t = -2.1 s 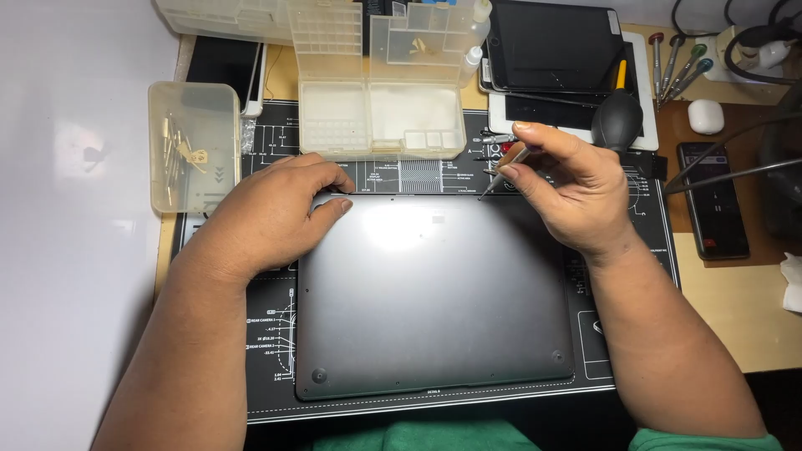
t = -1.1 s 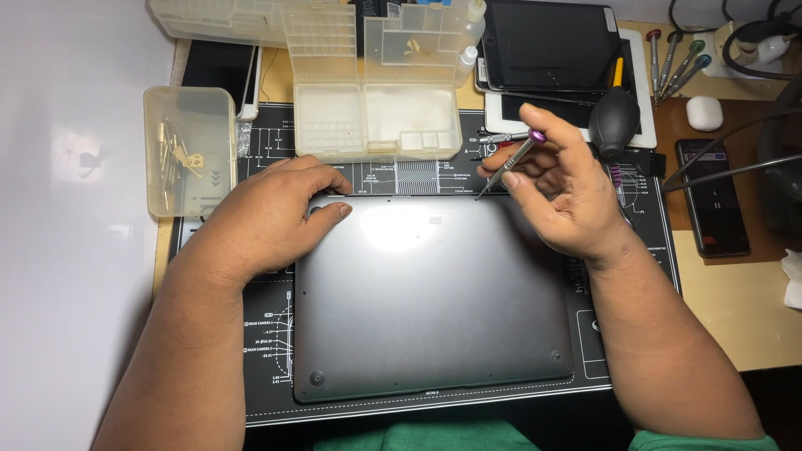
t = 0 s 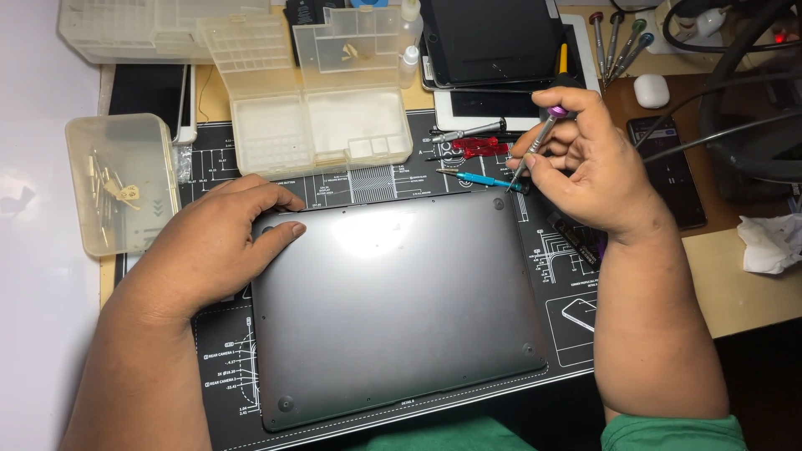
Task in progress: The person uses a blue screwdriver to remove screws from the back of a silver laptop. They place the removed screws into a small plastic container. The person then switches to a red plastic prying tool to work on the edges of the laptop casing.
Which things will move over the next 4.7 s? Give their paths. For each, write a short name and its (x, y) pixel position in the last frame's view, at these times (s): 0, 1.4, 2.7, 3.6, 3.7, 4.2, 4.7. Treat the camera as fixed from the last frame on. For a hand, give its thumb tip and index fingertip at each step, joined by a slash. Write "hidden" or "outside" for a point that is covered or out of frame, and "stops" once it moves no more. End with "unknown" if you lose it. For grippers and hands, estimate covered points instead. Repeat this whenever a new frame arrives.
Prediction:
silver screwdriver with purple cap: (535, 147) (578, 147) (532, 178) hidden hidden hidden hidden
blue screwdriver: (484, 180) (484, 180) (539, 157) (463, 168) (462, 168) (454, 175) (445, 173)
right hand: (530, 160)/(536, 103) (580, 146)/(630, 96) (566, 156)/(575, 147) (475, 157)/(476, 124) (474, 158)/(475, 124) (460, 169)/(458, 137) (442, 181)/(440, 145)

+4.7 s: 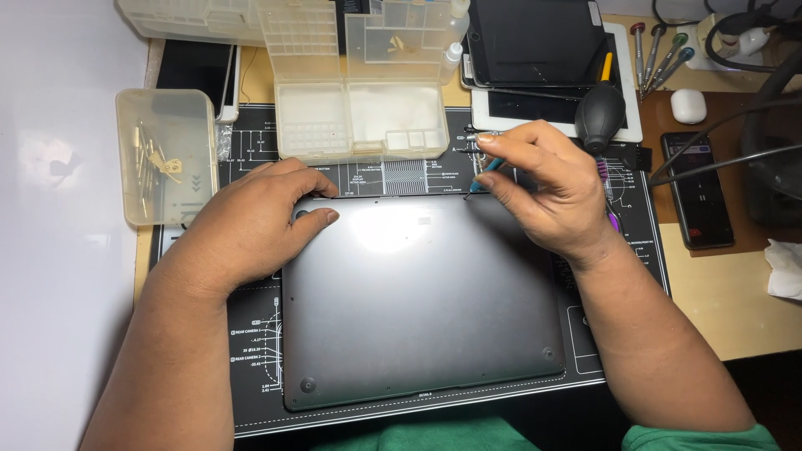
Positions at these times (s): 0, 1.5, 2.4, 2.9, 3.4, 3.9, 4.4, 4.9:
blue screwdriver: (489, 169) (494, 169) (495, 166) (496, 166) (495, 167) (496, 167) (497, 167) (510, 170)
right hand: (480, 177)/(484, 141) (488, 174)/(495, 132) (485, 189)/(505, 121) (486, 189)/(512, 116) (486, 190)/(509, 121) (486, 196)/(510, 123) (491, 186)/(513, 118) (511, 181)/(528, 110)

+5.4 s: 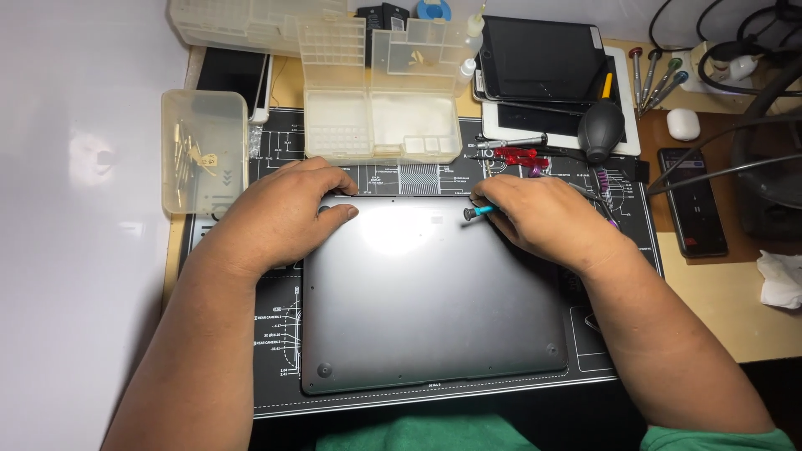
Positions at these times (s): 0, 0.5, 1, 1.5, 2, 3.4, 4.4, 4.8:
blue screwdriver: (482, 210) (470, 208) (485, 148) (491, 124) (519, 143) (401, 172) (395, 175) (398, 168)
left hand: (344, 210)/(350, 194) (343, 210)/(349, 194) (342, 211)/(348, 193) (343, 211)/(349, 192) (350, 208)/(352, 193) (287, 197)/(316, 188) (284, 197)/(317, 190) (376, 183)/(394, 164)
right hand: (498, 214)/(487, 199) (499, 199)/(493, 202) (489, 156)/(488, 147) (485, 136)/(480, 128) (507, 155)/(572, 84) (395, 187)/(391, 141) (397, 180)/(378, 146) (395, 174)/(387, 150)

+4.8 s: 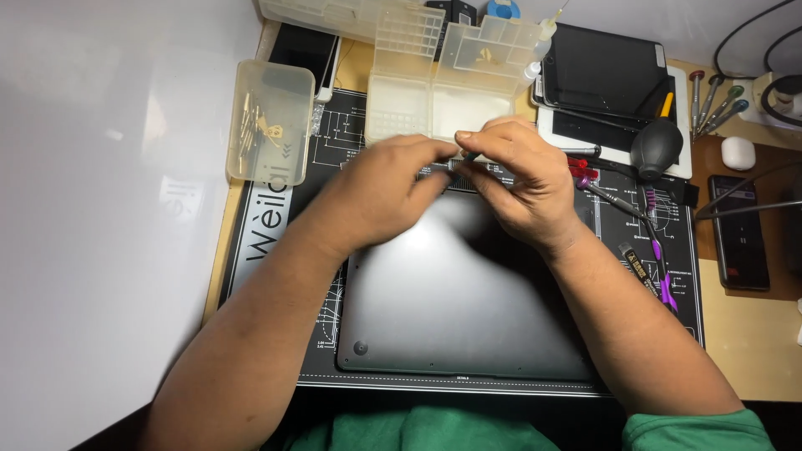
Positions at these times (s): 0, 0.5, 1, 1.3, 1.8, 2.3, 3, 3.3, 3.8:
blue screwdriver: (464, 158) (466, 162) (472, 160) (463, 169) (465, 164) (463, 167) (462, 161) (462, 160) (495, 142)
left hand: (439, 170)/(456, 154) (469, 178)/(464, 175) (464, 176)/(468, 175) (458, 186)/(480, 166) (463, 185)/(468, 179) (478, 190)/(466, 181) (421, 170)/(434, 165) (422, 173)/(435, 164) (441, 192)/(435, 186)
right hand: (457, 164)/(457, 139) (463, 164)/(462, 138) (472, 159)/(470, 133) (467, 166)/(466, 147) (466, 164)/(462, 137) (466, 164)/(462, 137) (467, 168)/(464, 119) (469, 170)/(470, 113) (484, 161)/(518, 97)

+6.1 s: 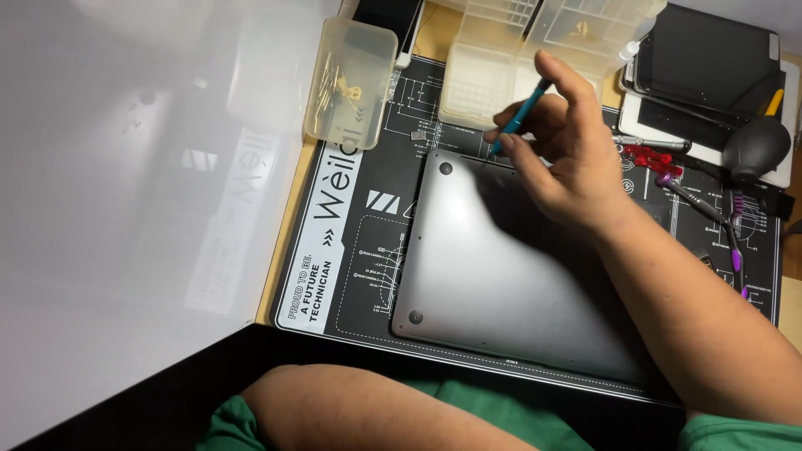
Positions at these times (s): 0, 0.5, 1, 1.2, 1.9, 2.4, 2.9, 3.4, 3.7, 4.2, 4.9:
blue screwdriver: (520, 116) (455, 112) (442, 127) (442, 127) (436, 124) (446, 119) (443, 122) (441, 125) (439, 128) (442, 124) (447, 126)
right hand: (508, 141)/(541, 65) (457, 131)/(463, 64) (445, 142)/(439, 94) (437, 137)/(437, 103) (427, 134)/(425, 94) (445, 103)/(440, 78) (443, 111)/(434, 88) (438, 110)/(431, 85) (444, 111)/(437, 84) (449, 105)/(439, 83) (445, 109)/(447, 80)

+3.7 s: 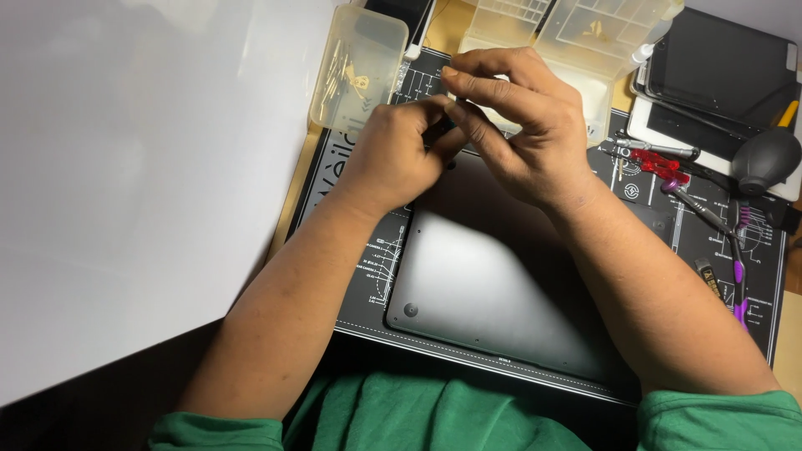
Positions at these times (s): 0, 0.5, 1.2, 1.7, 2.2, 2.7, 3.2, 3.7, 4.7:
blue screwdriver: (446, 120) (449, 117) (455, 119) (453, 110) (445, 111) (452, 105) (454, 153) (417, 154) (758, 117)
left hand: (468, 129)/(457, 131) (453, 136)/(460, 131) (451, 134)/(469, 121) (449, 140)/(449, 121) (378, 97)/(404, 79) (384, 98)/(405, 88) (380, 96)/(399, 79) (382, 97)/(401, 79) (418, 109)/(426, 105)
right hand: (451, 103)/(446, 76) (457, 98)/(448, 74) (453, 102)/(456, 72) (452, 118)/(444, 84) (446, 127)/(436, 75) (440, 136)/(449, 61) (437, 160)/(452, 150) (447, 153)/(447, 151) (722, 117)/(716, 113)

